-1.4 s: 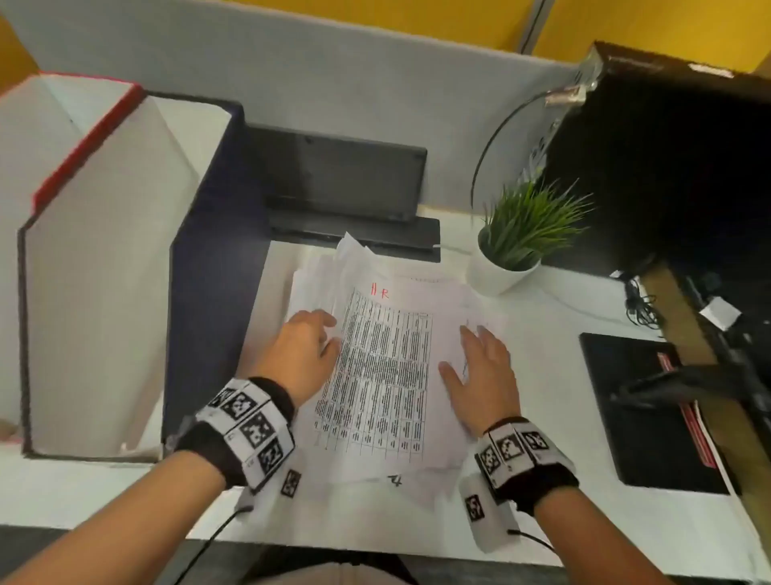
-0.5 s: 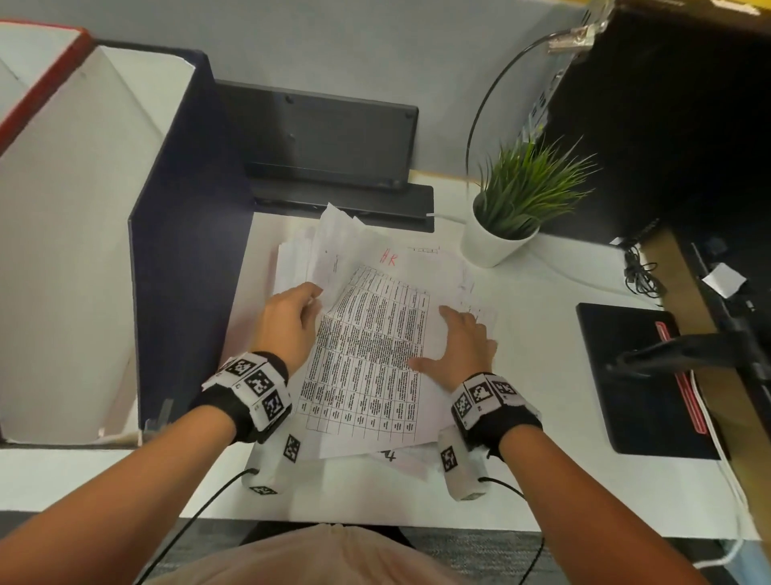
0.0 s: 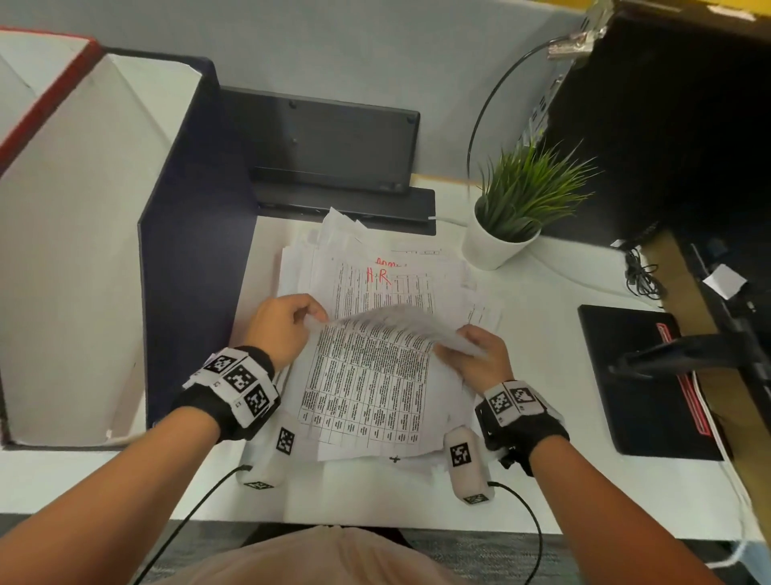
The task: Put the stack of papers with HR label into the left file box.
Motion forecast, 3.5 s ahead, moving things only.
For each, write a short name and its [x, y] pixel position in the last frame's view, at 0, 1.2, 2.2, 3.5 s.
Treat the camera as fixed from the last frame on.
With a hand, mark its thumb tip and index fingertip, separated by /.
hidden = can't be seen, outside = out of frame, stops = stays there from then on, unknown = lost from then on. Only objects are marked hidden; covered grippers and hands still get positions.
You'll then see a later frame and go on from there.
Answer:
stack of papers labeled HR: [376, 356] [381, 358] [382, 370] [426, 244]
left hand: [296, 315]/[321, 318] [312, 296]/[332, 299] [326, 288]/[316, 295] [367, 243]/[350, 206]
right hand: [437, 348]/[446, 343] [442, 359]/[448, 353] [448, 364]/[451, 366] [486, 265]/[501, 239]

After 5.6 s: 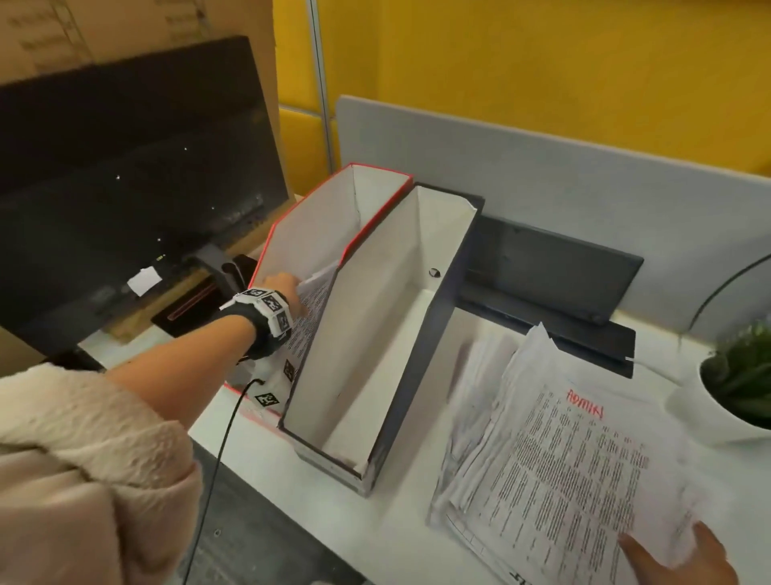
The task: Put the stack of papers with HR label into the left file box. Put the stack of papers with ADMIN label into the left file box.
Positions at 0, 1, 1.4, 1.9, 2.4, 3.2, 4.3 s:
stack of papers labeled HR: [308, 311] [278, 367] [278, 367] [278, 367] hidden hidden hidden
stack of papers labeled ADMIN: [564, 482] [564, 482] [564, 482] [580, 492] [593, 508] [601, 507] [594, 522]
left hand: [305, 312]/[296, 298] [548, 292]/[560, 287] [523, 423]/[498, 417] [526, 407]/[542, 406] [510, 386]/[512, 404] [532, 396]/[544, 392] [517, 408]/[508, 419]
right hand: [614, 548]/[682, 515] [606, 527]/[663, 504] [601, 531]/[661, 496] [605, 532]/[645, 478] [643, 535]/[646, 530] [624, 516]/[640, 521] [648, 531]/[657, 517]

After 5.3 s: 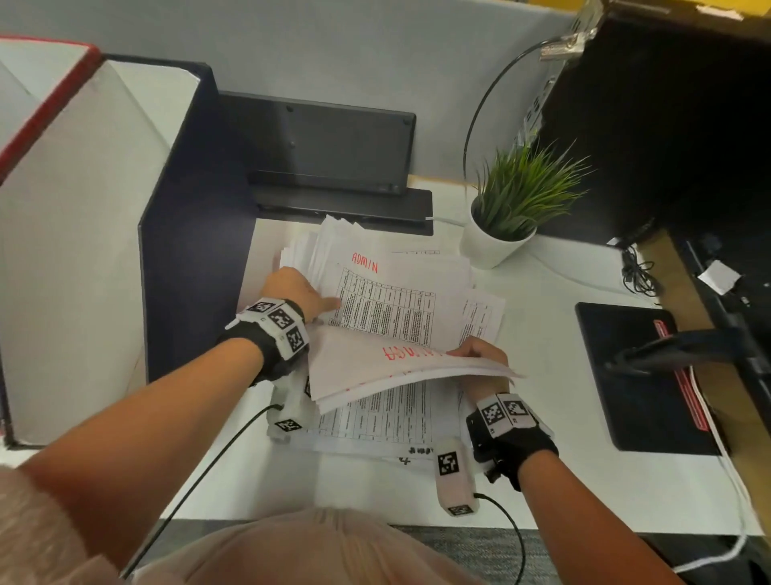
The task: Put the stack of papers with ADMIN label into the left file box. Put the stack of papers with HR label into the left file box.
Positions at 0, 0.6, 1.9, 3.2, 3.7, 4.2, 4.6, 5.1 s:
stack of papers labeled ADMIN: [388, 376] [390, 365] [413, 267] [122, 260] [136, 314] [115, 352] stops
left hand: [343, 299]/[318, 309] [320, 314]/[338, 309] [362, 263]/[357, 239] [112, 269]/[93, 256] [147, 282]/[130, 255] [279, 180]/[293, 159] [339, 311]/[315, 319] [319, 299]/[321, 308]
right hand: [451, 362]/[453, 362] [441, 352]/[464, 351] [453, 277]/[476, 254] [425, 368]/[457, 328] [425, 372]/[459, 329] [420, 367]/[457, 324] [420, 364]/[450, 326] [410, 372]/[437, 318]

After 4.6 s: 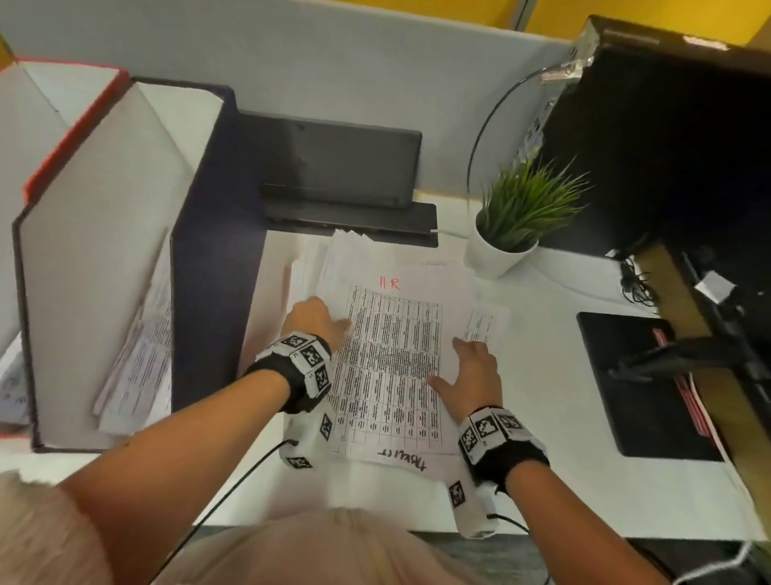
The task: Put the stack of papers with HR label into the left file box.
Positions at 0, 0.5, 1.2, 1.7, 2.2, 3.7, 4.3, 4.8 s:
stack of papers labeled HR: [388, 364] [385, 361] [391, 378] [388, 380] [393, 370] [400, 366] [400, 385] [403, 388]
left hand: [350, 320]/[327, 328] [332, 308]/[333, 317] [348, 314]/[322, 320] [331, 305]/[331, 306] [330, 312]/[338, 309] [327, 319]/[341, 322] [325, 333]/[330, 330] [374, 313]/[350, 304]
right hand: [429, 371]/[457, 335] [419, 380]/[444, 327] [454, 374]/[453, 374] [447, 368]/[451, 369] [443, 362]/[478, 326] [446, 359]/[479, 335] [458, 350]/[452, 332] [456, 367]/[463, 368]

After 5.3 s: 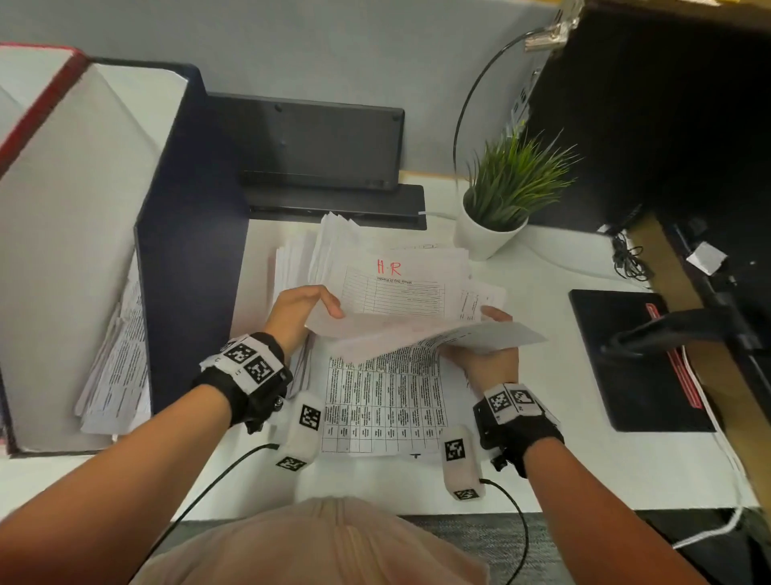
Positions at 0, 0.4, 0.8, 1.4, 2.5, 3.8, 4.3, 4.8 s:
stack of papers labeled HR: [392, 359] [395, 377] [395, 375] [393, 356] [421, 274] hidden outside outside
left hand: [329, 313]/[339, 321] [327, 279]/[327, 303] [347, 304]/[332, 312] [321, 314]/[335, 319] [364, 271]/[362, 245] outside outside outside
right hand: [443, 342]/[472, 314] [459, 359]/[461, 351] [458, 359]/[456, 351] [441, 347]/[477, 321] [484, 270]/[497, 256] [437, 329]/[461, 296] unknown

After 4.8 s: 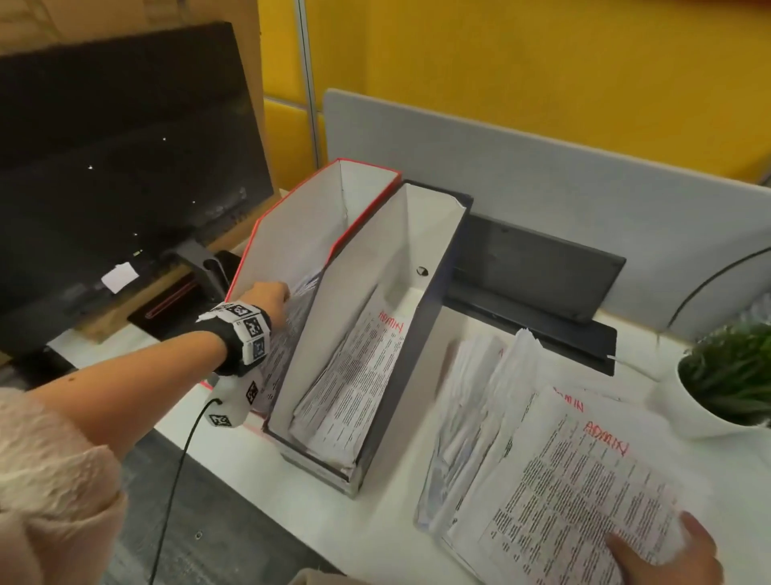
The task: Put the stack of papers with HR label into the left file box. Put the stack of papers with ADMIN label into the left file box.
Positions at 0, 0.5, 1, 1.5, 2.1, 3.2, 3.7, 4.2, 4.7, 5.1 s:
stack of papers labeled HR: [293, 320] [306, 349] [306, 349] [306, 349] hidden hidden hidden hidden hidden hidden
stack of papers labeled ADMIN and TASKLIST: [576, 507] [576, 507] [576, 507] [576, 507] [586, 518] [596, 498] [578, 521] [580, 532] [591, 517] [586, 523]
left hand: [281, 320]/[283, 303] [310, 246]/[308, 240] [529, 394]/[528, 395] [512, 436]/[492, 443] [500, 422]/[534, 428] [503, 394]/[517, 400] [494, 393]/[497, 404] [507, 420]/[487, 424] [506, 415]/[523, 423] [503, 399]/[518, 412]
right hand: [613, 560]/[673, 522] [590, 538]/[663, 513] [584, 525]/[660, 504] [583, 512]/[638, 490] [617, 511]/[647, 521] [616, 504]/[658, 491] [633, 550]/[647, 545] [640, 552]/[656, 558] [621, 521]/[655, 524] [643, 545]/[652, 547]

